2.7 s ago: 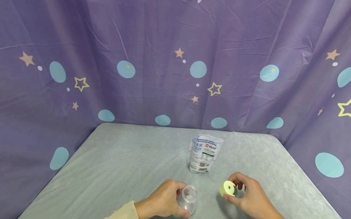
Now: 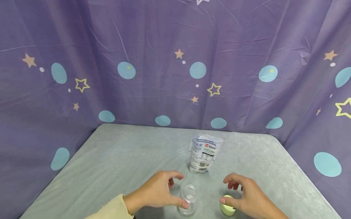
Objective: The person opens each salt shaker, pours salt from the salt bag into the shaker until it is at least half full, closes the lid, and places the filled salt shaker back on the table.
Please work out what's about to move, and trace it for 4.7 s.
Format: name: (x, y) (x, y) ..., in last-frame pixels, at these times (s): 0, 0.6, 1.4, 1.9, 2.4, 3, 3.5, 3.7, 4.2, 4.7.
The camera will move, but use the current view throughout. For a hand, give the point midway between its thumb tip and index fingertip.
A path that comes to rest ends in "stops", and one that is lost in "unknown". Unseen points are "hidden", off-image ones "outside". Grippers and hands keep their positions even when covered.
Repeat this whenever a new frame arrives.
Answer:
left hand: (182, 191) (184, 174) (189, 158) (193, 148) (196, 143) (197, 139) (199, 137) stops
right hand: (218, 193) (216, 186) (212, 178) (211, 175) (210, 173) (210, 170) (208, 168) (207, 168) (204, 172) (203, 173)

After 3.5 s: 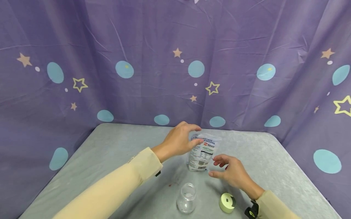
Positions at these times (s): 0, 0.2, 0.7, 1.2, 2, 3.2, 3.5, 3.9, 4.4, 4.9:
white printed salt bag: (202, 153) (202, 153) (202, 153) (202, 153) (203, 152) (208, 152) (209, 153) (210, 154) (212, 157) (213, 160)
left hand: (198, 136) (199, 135) (200, 136) (200, 137) (200, 139) (201, 135) (200, 136) (198, 139) (197, 145) (195, 151)
right hand: (207, 166) (206, 167) (203, 170) (202, 171) (199, 167) (206, 168) (208, 168) (213, 166) (218, 170) (221, 172)

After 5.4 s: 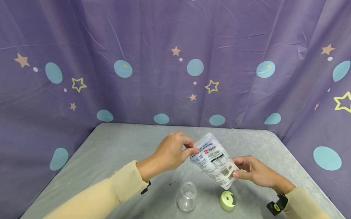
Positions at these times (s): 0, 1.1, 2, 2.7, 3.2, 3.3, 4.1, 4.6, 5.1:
white printed salt bag: (214, 161) (215, 166) (214, 171) (212, 173) stops
left hand: (191, 154) (187, 165) (185, 172) (182, 176) (182, 178) stops
right hand: (225, 171) (230, 174) (231, 176) (232, 176) (232, 175) (232, 175) (232, 173) stops

